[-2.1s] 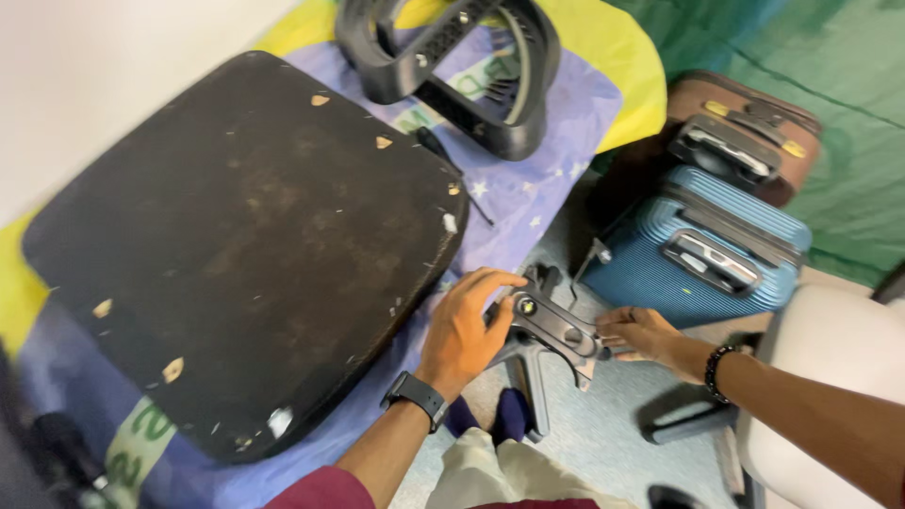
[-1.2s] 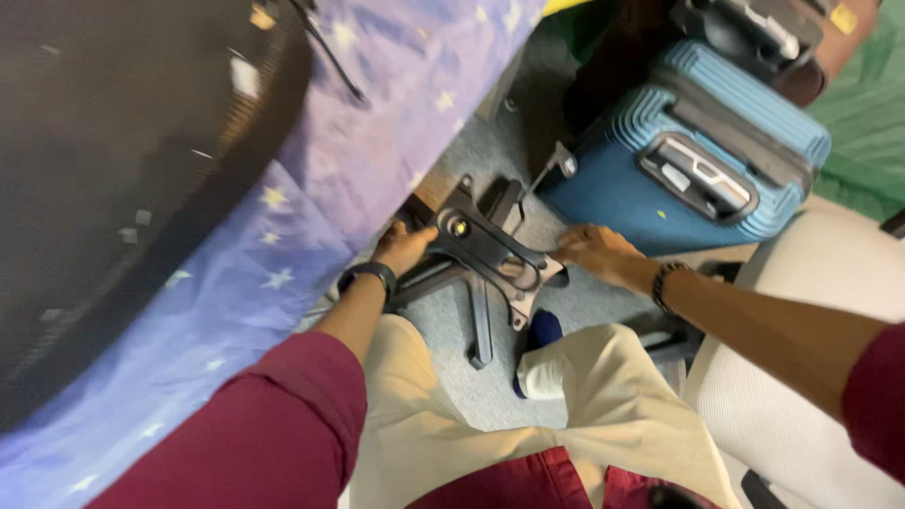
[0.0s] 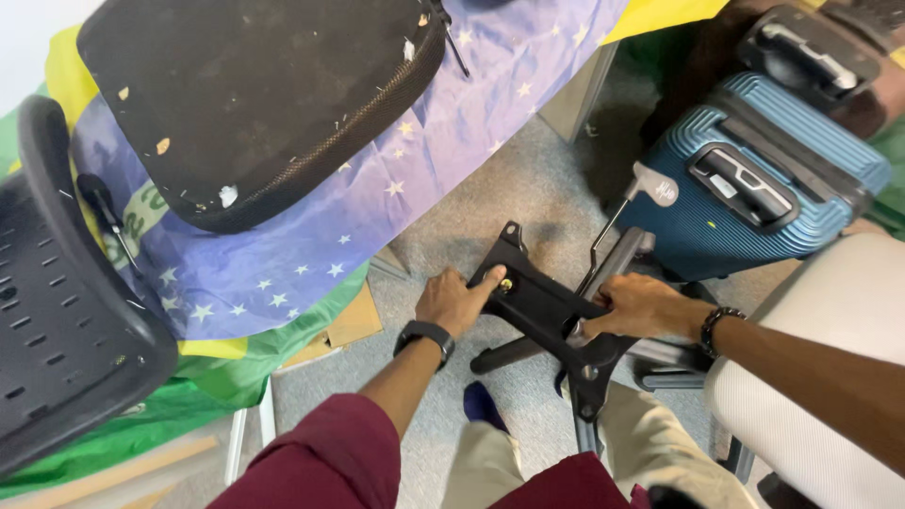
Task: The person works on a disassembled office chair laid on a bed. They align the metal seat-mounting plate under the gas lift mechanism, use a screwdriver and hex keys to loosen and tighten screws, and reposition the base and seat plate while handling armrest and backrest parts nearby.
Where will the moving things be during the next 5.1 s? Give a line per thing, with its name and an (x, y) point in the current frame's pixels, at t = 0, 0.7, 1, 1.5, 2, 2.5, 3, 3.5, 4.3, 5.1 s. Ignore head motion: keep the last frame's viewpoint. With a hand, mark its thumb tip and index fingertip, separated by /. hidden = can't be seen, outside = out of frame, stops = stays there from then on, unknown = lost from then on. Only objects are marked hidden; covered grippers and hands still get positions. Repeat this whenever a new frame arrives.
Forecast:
office chair wheel base with gas lift and mounting plate: (563, 325) (547, 438) (572, 458) (641, 389) (753, 313) outside outside outside outside outside
left hand: (505, 273)/(457, 284) (562, 320)/(555, 343) (582, 345)/(577, 376) (739, 286)/(661, 337) outside/(770, 180) outside outside/(234, 6) (179, 7)/(225, 5) (207, 26)/(226, 26) (270, 78)/(265, 73)
right hand: (588, 334)/(608, 314) (556, 461)/(588, 431) (610, 443)/(593, 451) (664, 370)/(646, 367) (707, 278)/(692, 269) outside outside outside outside (349, 36)/(341, 24)

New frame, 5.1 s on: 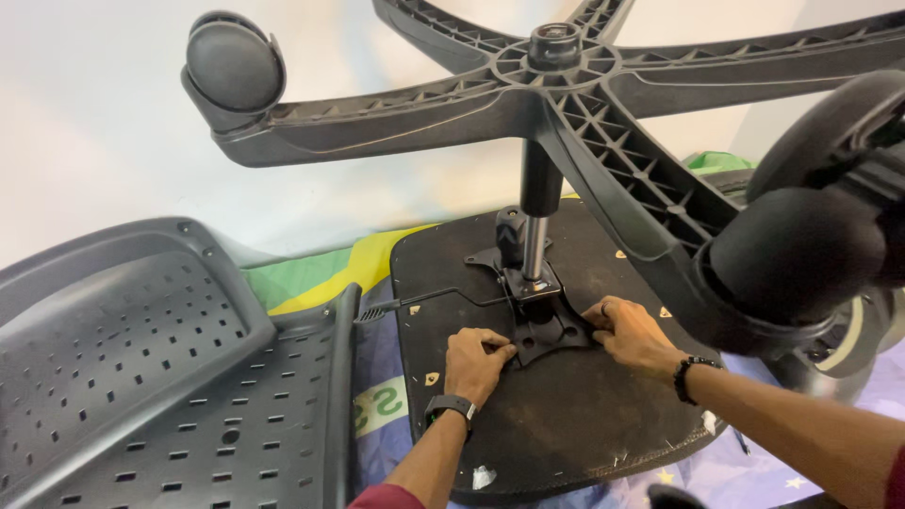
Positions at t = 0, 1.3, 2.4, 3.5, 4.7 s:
office chair wheel base with gas lift and mounting plate: (540, 184) (550, 185) (522, 195) (532, 198) (537, 204)
left hand: (512, 348)/(507, 339) (516, 376)/(509, 349) (549, 380)/(520, 355) (565, 378)/(550, 347) (633, 376)/(612, 354)
right hand: (596, 333)/(588, 316) (600, 351)/(594, 324) (635, 379)/(616, 341) (750, 302)/(745, 292) (746, 298)/(738, 300)

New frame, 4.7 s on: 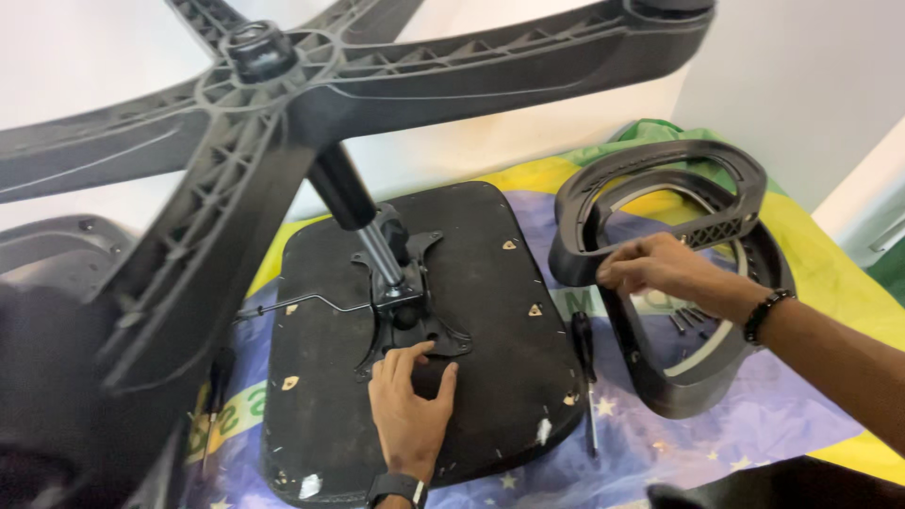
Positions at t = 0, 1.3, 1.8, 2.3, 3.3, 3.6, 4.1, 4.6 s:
office chair wheel base with gas lift and mounting plate: (342, 188) (361, 185) (361, 186) (365, 186) (360, 184) (359, 186) (352, 188) (349, 189)
black-handled screwdriver: (587, 376) (587, 376) (576, 382) (567, 342) (547, 337) (568, 376) (581, 377) (586, 385)
small metal screw: (602, 273) (457, 338) stops
left hand: (452, 369)/(430, 347) (455, 343)/(447, 338) (456, 342)/(449, 337) (457, 343)/(451, 336) (457, 342)/(449, 336) (455, 343)/(444, 343) (453, 346)/(450, 342) (453, 348)/(454, 338)
right hand: (606, 278)/(605, 279) (484, 315)/(492, 319) (581, 334)/(577, 309) (549, 298)/(556, 262) (540, 287)/(548, 245) (555, 329)/(556, 291) (568, 329)/(556, 297) (577, 335)/(559, 301)

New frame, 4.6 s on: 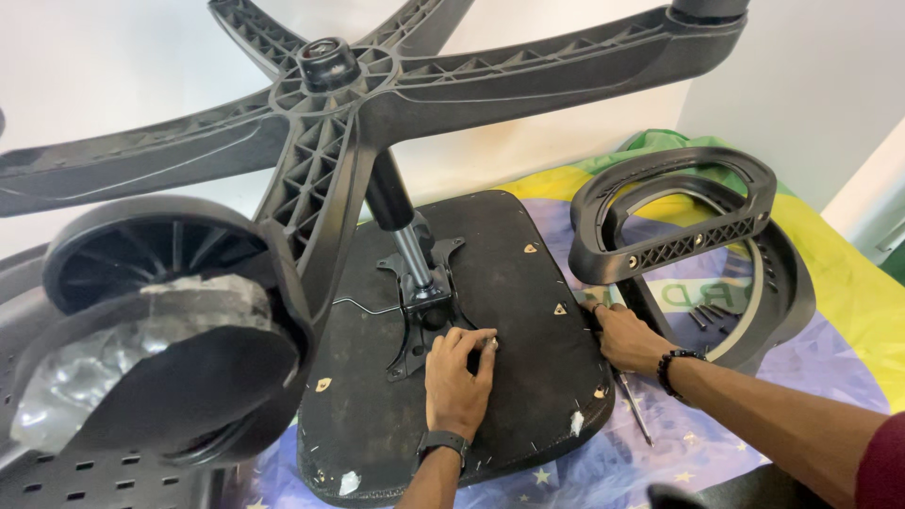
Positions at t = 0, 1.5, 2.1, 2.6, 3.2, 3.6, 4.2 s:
black-handled screwdriver: hidden (235, 445) (322, 433) (506, 345) (482, 291) (473, 295) (465, 299)
left hand: (493, 344)/(493, 334) (292, 420)/(259, 432) (341, 438)/(352, 445) (506, 360)/(501, 367) (503, 347)/(491, 347) (499, 345)/(492, 345) (498, 349)/(491, 337)
right hand: (604, 334)/(583, 301) (567, 360)/(569, 326) (497, 324)/(501, 319) (507, 275)/(503, 246) (487, 255)/(473, 219) (484, 267)/(469, 236) (467, 281)/(447, 233)

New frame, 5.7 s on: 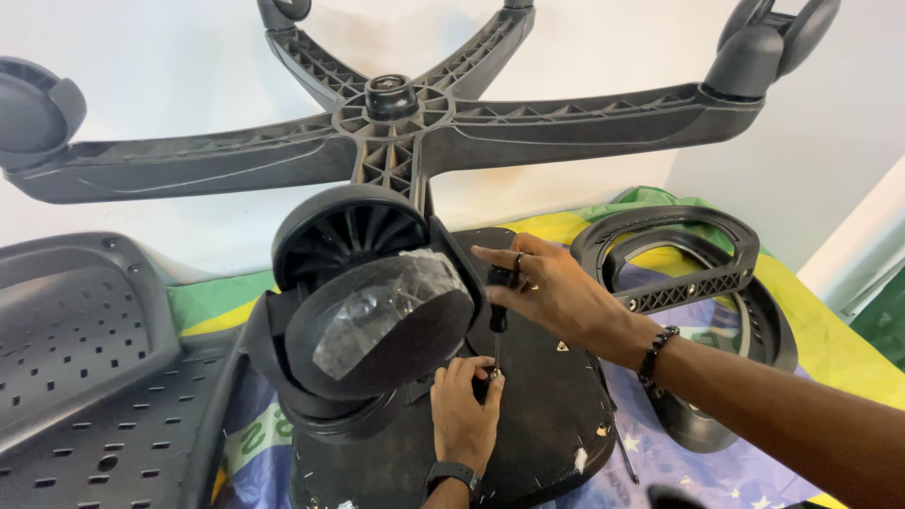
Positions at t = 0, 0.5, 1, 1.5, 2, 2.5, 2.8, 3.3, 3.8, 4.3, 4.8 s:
right hand: (491, 295)/(479, 247) (487, 302)/(478, 258) (494, 299)/(477, 255) (491, 294)/(471, 249) (491, 303)/(465, 271) (491, 307)/(472, 284) (497, 312)/(490, 293) (492, 310)/(486, 288) (490, 307)/(493, 298) (494, 299)/(490, 289) (493, 296)/(482, 271)

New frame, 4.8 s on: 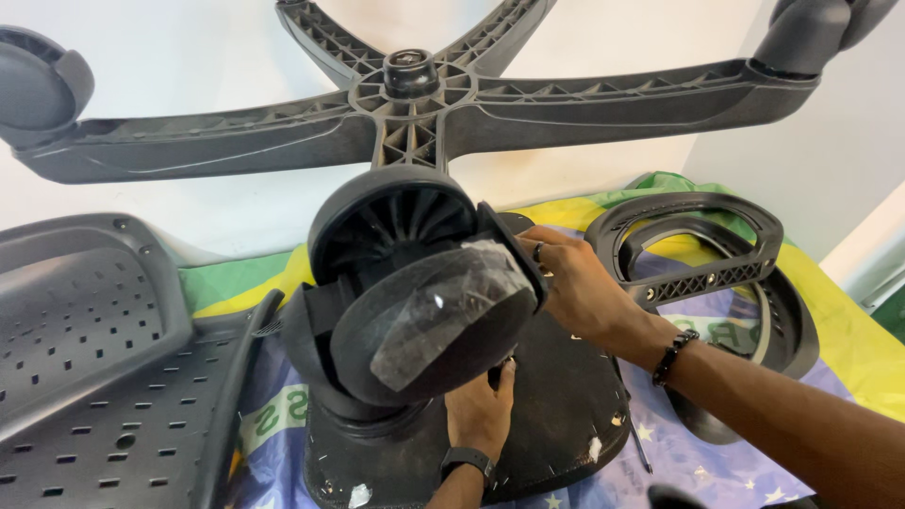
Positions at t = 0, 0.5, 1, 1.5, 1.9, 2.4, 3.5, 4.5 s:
black-handled screwdriver: hidden hidden hidden (514, 323) (515, 324) (521, 312) (521, 311) (530, 336)
left hand: (512, 363)/(497, 363) (514, 367)/(502, 368) (513, 364)/(507, 359) (513, 364)/(506, 361) (509, 363)/(507, 359) (515, 364)/(510, 361) (488, 383)/(478, 368) (472, 407)/(458, 374)
right hand: (511, 281)/(499, 254) (512, 287)/(508, 274) (508, 285)/(500, 266) (536, 292)/(520, 271) (514, 289)/(510, 275) (518, 292)/(507, 269) (535, 320)/(526, 291) (534, 341)/(552, 321)

